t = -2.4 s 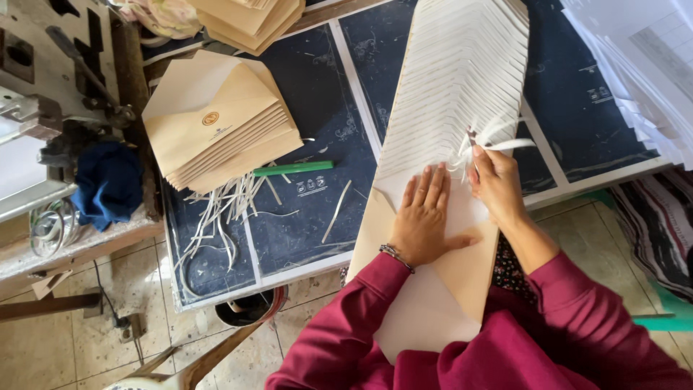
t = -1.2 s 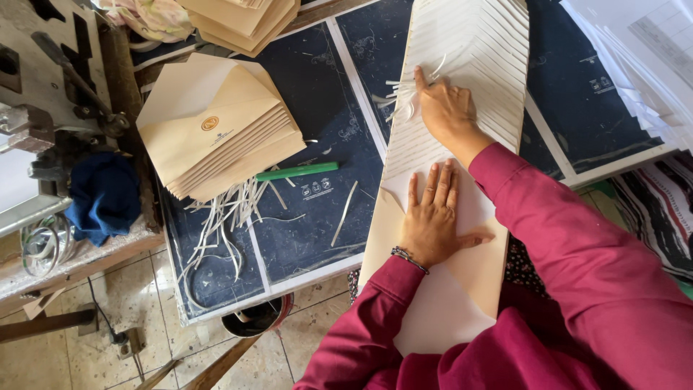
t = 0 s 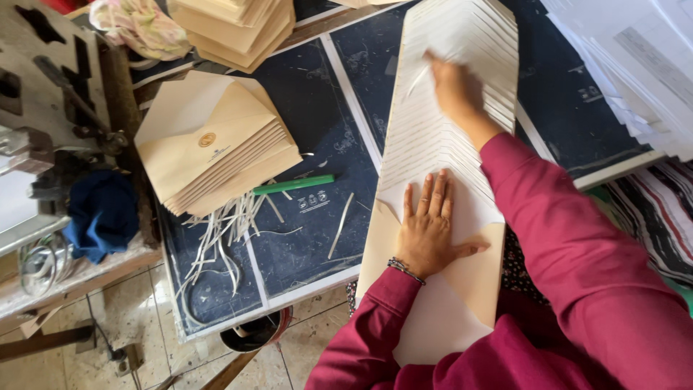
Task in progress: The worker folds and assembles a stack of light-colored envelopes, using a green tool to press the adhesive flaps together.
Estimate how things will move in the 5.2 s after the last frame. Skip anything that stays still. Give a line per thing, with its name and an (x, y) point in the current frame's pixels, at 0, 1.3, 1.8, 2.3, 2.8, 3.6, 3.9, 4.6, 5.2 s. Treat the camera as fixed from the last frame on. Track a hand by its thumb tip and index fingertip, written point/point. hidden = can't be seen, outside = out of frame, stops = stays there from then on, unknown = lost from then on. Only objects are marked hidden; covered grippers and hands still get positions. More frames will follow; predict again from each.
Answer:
bunch of white paper strips: (424, 76) (481, 113) (492, 55) (485, 226) (485, 180) (498, 131) (465, 156) (454, 180) (447, 158)
left hand: (484, 258)/(454, 187) (484, 253)/(458, 185) (483, 250)/(455, 183) (455, 251)/(443, 189) (479, 256)/(442, 197) (483, 253)/(443, 191) (483, 255)/(443, 193) (478, 259)/(440, 199) (480, 258)/(439, 198)
right hand: (435, 63)/(434, 69) (497, 130)/(496, 107) (541, 62)/(530, 66) (493, 250)/(490, 214) (488, 203)/(489, 170) (513, 155)/(502, 171) (473, 172)/(472, 151) (460, 198)/(458, 172) (459, 180)/(456, 160)

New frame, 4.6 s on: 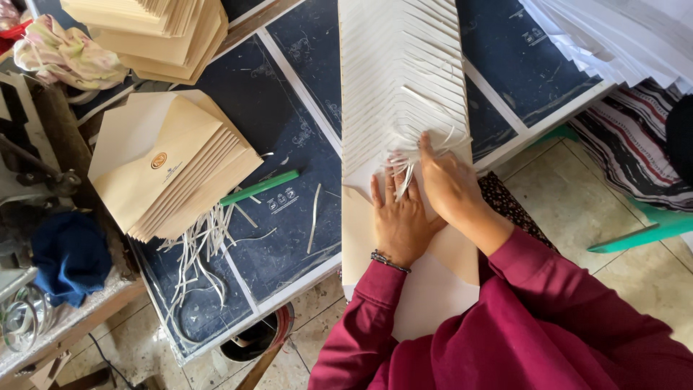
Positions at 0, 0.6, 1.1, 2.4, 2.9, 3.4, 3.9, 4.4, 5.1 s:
bunch of white paper strips: (420, 152) (409, 131) (455, 83) (359, 117) (390, 138) (368, 107) (383, 146) (375, 145) (337, 146)
small dark blade tool: hidden hidden hidden hidden (388, 142) (380, 143) (373, 144) hidden hidden
left hand: (457, 225)/(409, 173) (458, 224)/(408, 172) (460, 223)/(409, 171) (451, 219)/(426, 186) stops
right hand: (429, 168)/(423, 143) (425, 150)/(420, 131) (466, 101)/(462, 91) (369, 122)/(362, 113) (415, 155)/(390, 137) (390, 108)/(387, 113) (404, 161)/(374, 139) (395, 154)/(351, 149) (361, 146)/(321, 144)

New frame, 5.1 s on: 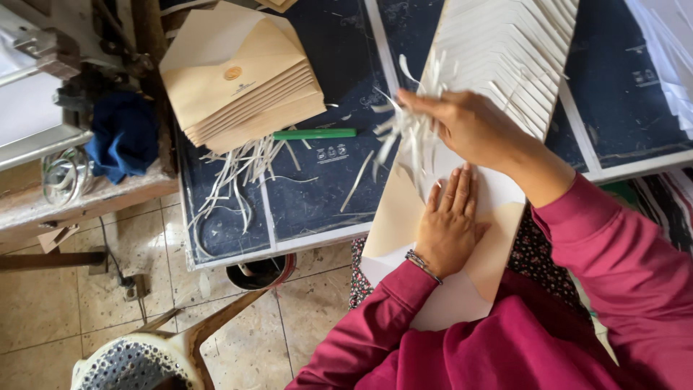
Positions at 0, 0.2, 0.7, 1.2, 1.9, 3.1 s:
bunch of white paper strips: (415, 117) (309, 110) (272, 166) stops
small dark blade tool: hidden hidden (417, 138) (468, 98) (540, 41) (516, 76)
single white paper strip: hidden (449, 120) (449, 120) (364, 141) hidden hidden
left hand: (489, 233)/(475, 184) (475, 222)/(470, 193) (491, 236)/(477, 196) (488, 231)/(475, 196) (484, 232)/(474, 178) (485, 237)/(474, 181)
right hand: (435, 126)/(398, 111) (322, 125)/(288, 88) (421, 158)/(402, 122) (395, 167)/(370, 144) (526, 70)/(541, 67) (509, 104)/(515, 106)

